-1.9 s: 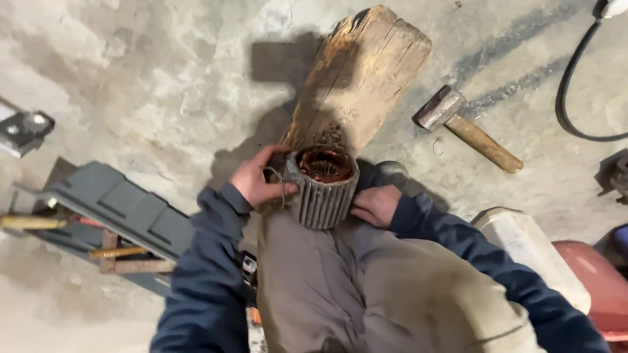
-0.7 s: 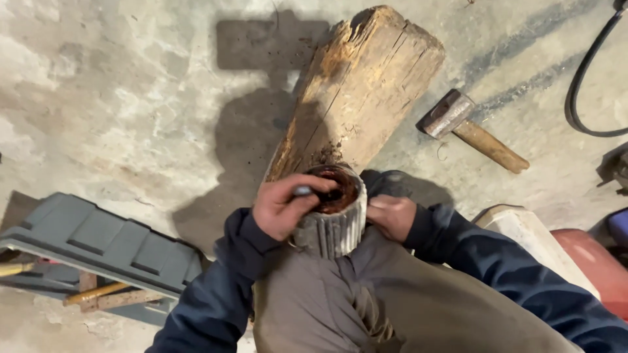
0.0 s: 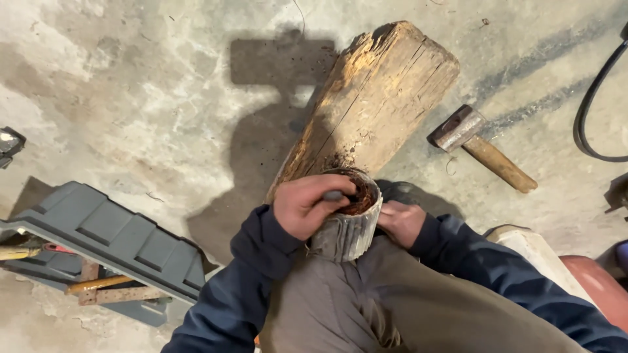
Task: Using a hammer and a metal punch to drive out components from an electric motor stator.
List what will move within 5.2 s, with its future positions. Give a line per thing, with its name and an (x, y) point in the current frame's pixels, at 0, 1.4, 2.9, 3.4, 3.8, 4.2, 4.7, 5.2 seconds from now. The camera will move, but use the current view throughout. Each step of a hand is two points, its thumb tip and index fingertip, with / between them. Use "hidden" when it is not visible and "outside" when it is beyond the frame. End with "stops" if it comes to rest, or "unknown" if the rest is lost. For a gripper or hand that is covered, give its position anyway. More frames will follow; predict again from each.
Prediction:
metal punch: (334, 196) (339, 194) (321, 165) (339, 162) (337, 176) (332, 179) (337, 183) (347, 199)
left hand: (338, 196)/(347, 185) (339, 202)/(349, 186) (333, 173)/(337, 160) (346, 174)/(351, 164) (343, 186)/(350, 172) (339, 189)/(346, 177) (340, 193)/(348, 180) (347, 204)/(355, 190)
right hand: (386, 225)/(365, 215) (478, 154)/(505, 134) (473, 153)/(495, 131) (477, 155)/(500, 126) stops

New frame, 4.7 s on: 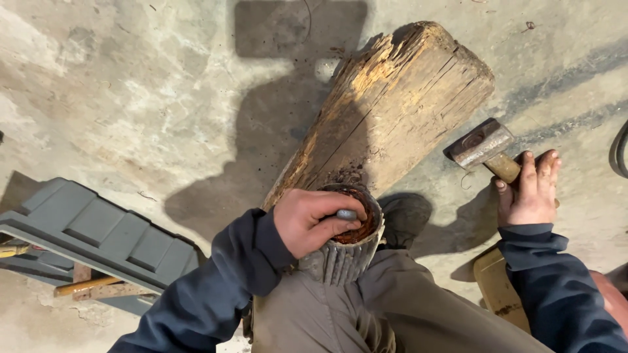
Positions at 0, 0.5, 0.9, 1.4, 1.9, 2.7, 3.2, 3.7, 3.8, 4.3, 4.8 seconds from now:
metal punch: (346, 215) (356, 234) (356, 231) hidden hidden hidden (365, 197) (360, 204) (359, 208) (360, 203) hidden
wooden-handled sledge hammer: (498, 162) (499, 162) (485, 171) (419, 272) (426, 268) (416, 246) (431, 240) (490, 291) outside (538, 330) (418, 243)
left hand: (349, 225)/(359, 213) (354, 238)/(365, 226) (361, 238)/(368, 226) (358, 227)/(367, 207) (360, 223)/(367, 202) (366, 223)/(372, 200) (364, 215)/(370, 200) (362, 220)/(367, 206) stops
right hand: (498, 183)/(529, 155) (496, 183)/(525, 158) (485, 191)/(508, 176) (446, 290)/(449, 259) (453, 292)/(460, 275) (434, 263)/(445, 259) (458, 264)/(460, 257) (507, 315)/(486, 280) outside (503, 321)/(479, 280) (449, 266)/(469, 252)

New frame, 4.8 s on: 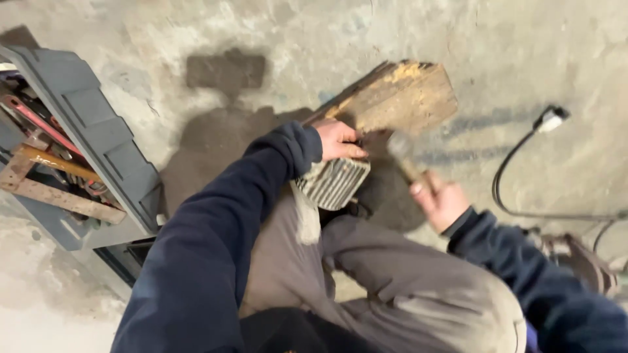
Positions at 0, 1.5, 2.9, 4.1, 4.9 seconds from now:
metal punch: hidden (359, 136) (354, 108) hidden (350, 150)
wooden-handled sledge hammer: (404, 165) (477, 151) (487, 147) (390, 161) (407, 185)
left hand: (364, 152)/(364, 148) (362, 147)/(363, 144) (357, 114)/(366, 109) (352, 156)/(355, 149) (346, 159)/(349, 152)
right hand: (421, 191)/(433, 190) (475, 180)/(454, 182) (486, 160)/(481, 176) (407, 183)/(409, 181) (411, 208)/(409, 199)

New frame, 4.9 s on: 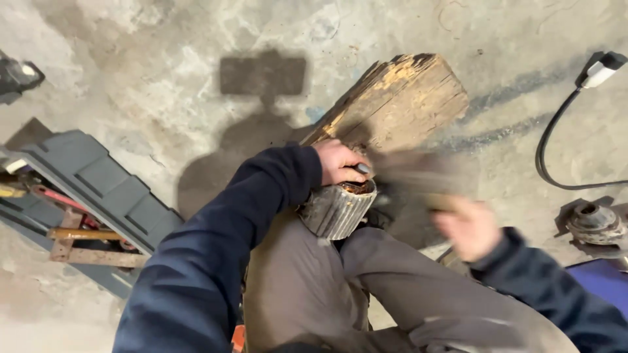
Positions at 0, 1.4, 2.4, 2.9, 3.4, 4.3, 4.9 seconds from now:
metal punch: (361, 169) (351, 150) (326, 140) (328, 150) (336, 153) (344, 150) (343, 157)
wooden-handled sledge hammer: (432, 194) (482, 177) (479, 175) (480, 175) (477, 176) (479, 179) (473, 185)
left hand: (359, 180)/(362, 170) (357, 156)/(359, 146) (335, 142)/(339, 131) (336, 154)/(340, 146) (340, 158)/(344, 149) (345, 156)/(350, 146) (343, 162)/(349, 152)
right hand: (440, 220)/(438, 209) (483, 191)/(468, 202) (477, 190)/(470, 199) (479, 189)/(474, 197) (475, 189)/(470, 197) (475, 191)/(471, 196) (469, 196)/(468, 194)

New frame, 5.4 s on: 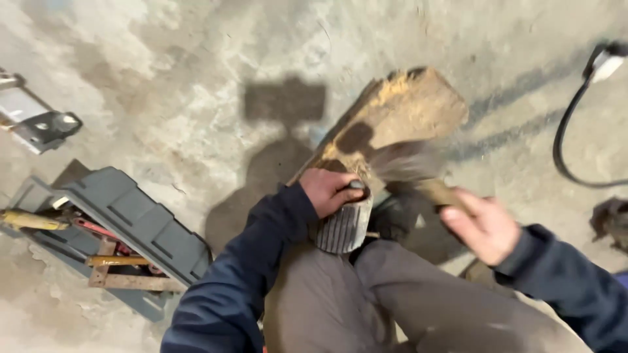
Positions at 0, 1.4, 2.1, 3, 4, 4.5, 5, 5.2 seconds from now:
metal punch: (355, 184) (359, 189) (360, 179) (289, 130) (281, 142) (315, 148) (324, 138) (332, 141)
wooden-handled sledge hammer: (430, 186) (589, 178) (419, 192) (467, 166) (464, 123) (464, 123) (489, 135) (485, 133)
left hand: (358, 196)/(358, 190) (363, 199)/(361, 189) (360, 192)/(359, 182) (296, 133)/(306, 134) (282, 142)/(288, 138) (322, 147)/(323, 135) (330, 140)/(330, 127) (335, 146)/(335, 132)
right hand: (448, 213)/(445, 204) (501, 225)/(501, 220) (443, 212)/(442, 211) (474, 191)/(464, 200) (411, 203)/(404, 174) (402, 208)/(389, 175) (509, 172)/(509, 177) (503, 168)/(504, 172)

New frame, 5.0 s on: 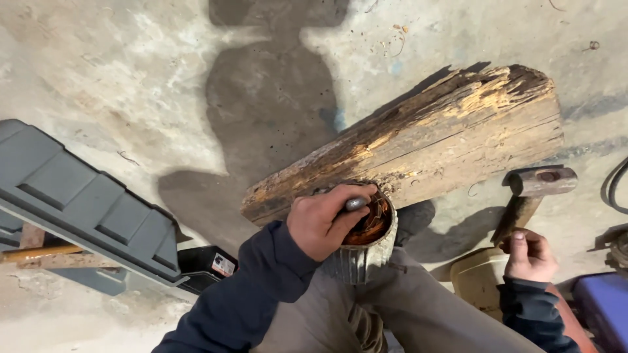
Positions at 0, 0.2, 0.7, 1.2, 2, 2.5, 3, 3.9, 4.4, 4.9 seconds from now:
metal punch: (355, 204) (362, 204) (366, 204) (361, 218) (370, 216) (368, 218) (369, 216) (370, 212) (370, 218) (367, 216)
wooden-handled sledge hammer: (527, 202) (523, 199) (514, 208) (505, 286) outside outside (428, 282) (446, 261) (517, 290) (604, 343)
left hand: (363, 210)/(367, 190) (365, 213)/(370, 192) (369, 212)/(370, 194) (364, 235)/(370, 219) (367, 231)/(362, 218) (365, 235)/(366, 220) (365, 236)/(365, 221) (368, 231)/(362, 222) (365, 230)/(358, 220) (365, 231)/(363, 216)
right hand: (522, 234)/(518, 236) (518, 228)/(516, 230) (495, 220)/(512, 213) (490, 297)/(503, 264) (574, 348)/(561, 325) outside (441, 288)/(458, 265) (467, 273)/(476, 253) (505, 296)/(509, 282) (562, 346)/(550, 292)

